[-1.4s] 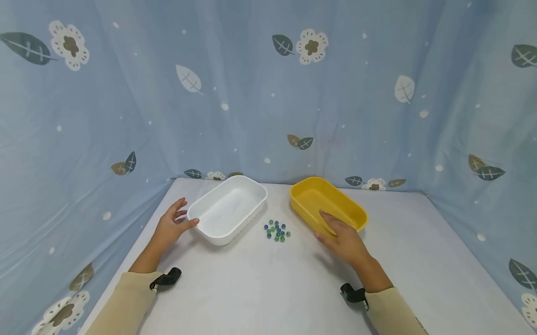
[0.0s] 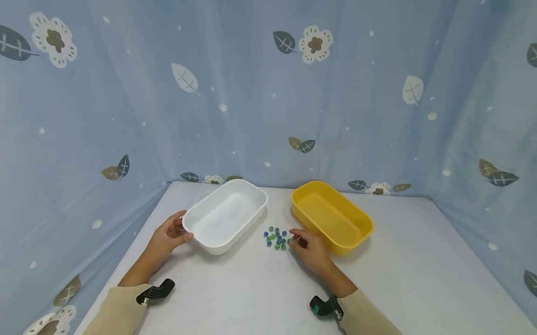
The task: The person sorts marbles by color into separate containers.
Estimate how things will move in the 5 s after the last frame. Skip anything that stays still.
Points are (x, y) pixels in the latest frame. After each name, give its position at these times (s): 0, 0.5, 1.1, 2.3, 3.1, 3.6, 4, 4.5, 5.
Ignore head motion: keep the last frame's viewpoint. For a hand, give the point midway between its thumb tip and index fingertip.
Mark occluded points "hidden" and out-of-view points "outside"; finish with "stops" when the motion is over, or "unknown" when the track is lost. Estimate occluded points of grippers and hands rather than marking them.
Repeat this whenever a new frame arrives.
green glass marble: (289, 242) (289, 243) (290, 236) (274, 216) (267, 208) (265, 206) (245, 222) stops
right hand: (289, 241) (287, 245) (288, 239) (270, 213) (264, 205) (260, 203) (260, 204) (269, 205) (280, 221)

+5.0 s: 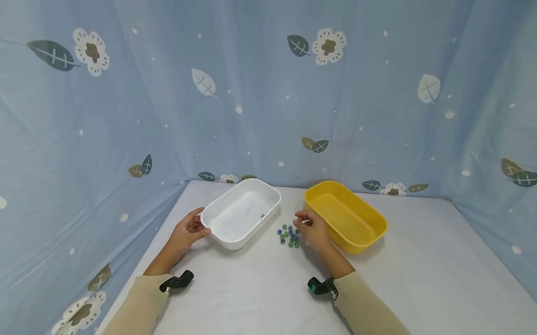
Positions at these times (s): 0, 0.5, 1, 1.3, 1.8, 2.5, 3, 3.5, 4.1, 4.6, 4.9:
green glass marble: (296, 245) (296, 245) (296, 245) (296, 245) (297, 244) (286, 228) (273, 217) (269, 213) (253, 221) stops
right hand: (294, 220) (299, 233) (299, 240) (297, 244) (294, 248) (284, 233) (269, 220) (264, 213) (263, 214) (275, 219) (284, 224)

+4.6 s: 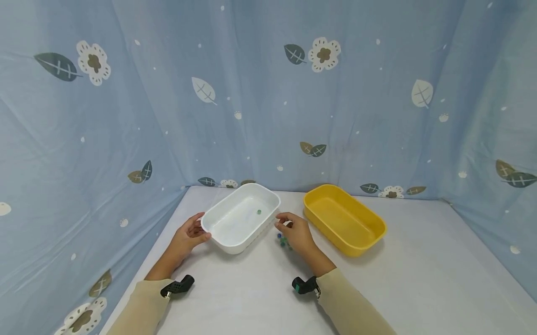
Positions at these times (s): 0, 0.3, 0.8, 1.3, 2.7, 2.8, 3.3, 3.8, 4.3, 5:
green glass marble: (290, 248) (290, 248) (290, 248) (290, 248) (290, 248) (291, 245) (290, 235) (279, 225) (275, 217) (270, 214)
right hand: (274, 222) (283, 227) (289, 238) (289, 245) (287, 250) (287, 248) (287, 238) (276, 225) (272, 216) (267, 212)

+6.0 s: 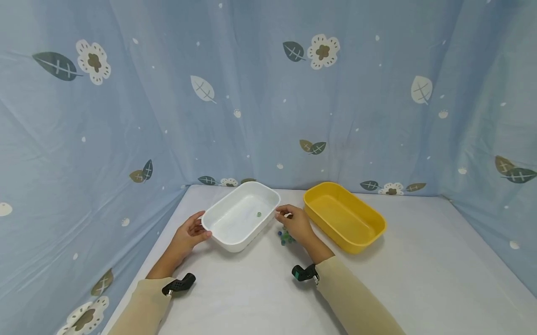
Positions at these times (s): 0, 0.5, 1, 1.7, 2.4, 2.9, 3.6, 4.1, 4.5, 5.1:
green glass marble: hidden (290, 240) (290, 240) (290, 240) (290, 240) (290, 241) (284, 223) (277, 209) (274, 203) (237, 234)
right hand: (274, 214) (286, 223) (289, 234) (287, 242) (286, 244) (286, 245) (280, 225) (275, 209) (273, 203) (275, 201)

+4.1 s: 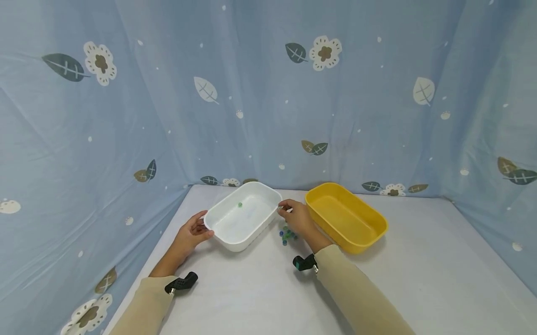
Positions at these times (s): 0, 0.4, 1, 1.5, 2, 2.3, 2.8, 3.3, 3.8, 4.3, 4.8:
green glass marble: (279, 207) (276, 201) (241, 229) (241, 229) (241, 229) (241, 229) (241, 229) (241, 229) (241, 229) hidden hidden
right hand: (277, 209) (275, 203) (277, 201) (277, 201) (282, 208) (289, 216) (288, 230) (286, 235) (286, 238) (284, 240) (285, 235)

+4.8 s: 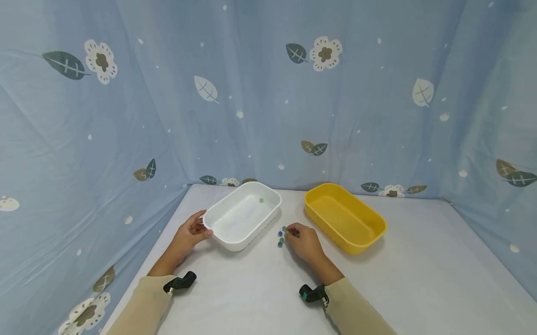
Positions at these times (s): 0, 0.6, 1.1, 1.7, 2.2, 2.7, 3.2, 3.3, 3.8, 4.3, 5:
green glass marble: (286, 232) (284, 217) (279, 210) (276, 203) (275, 202) (251, 218) stops
right hand: (285, 234) (281, 218) (277, 210) (275, 203) (274, 203) (274, 203) (280, 207) (281, 208) (288, 219) (286, 230) (281, 238)

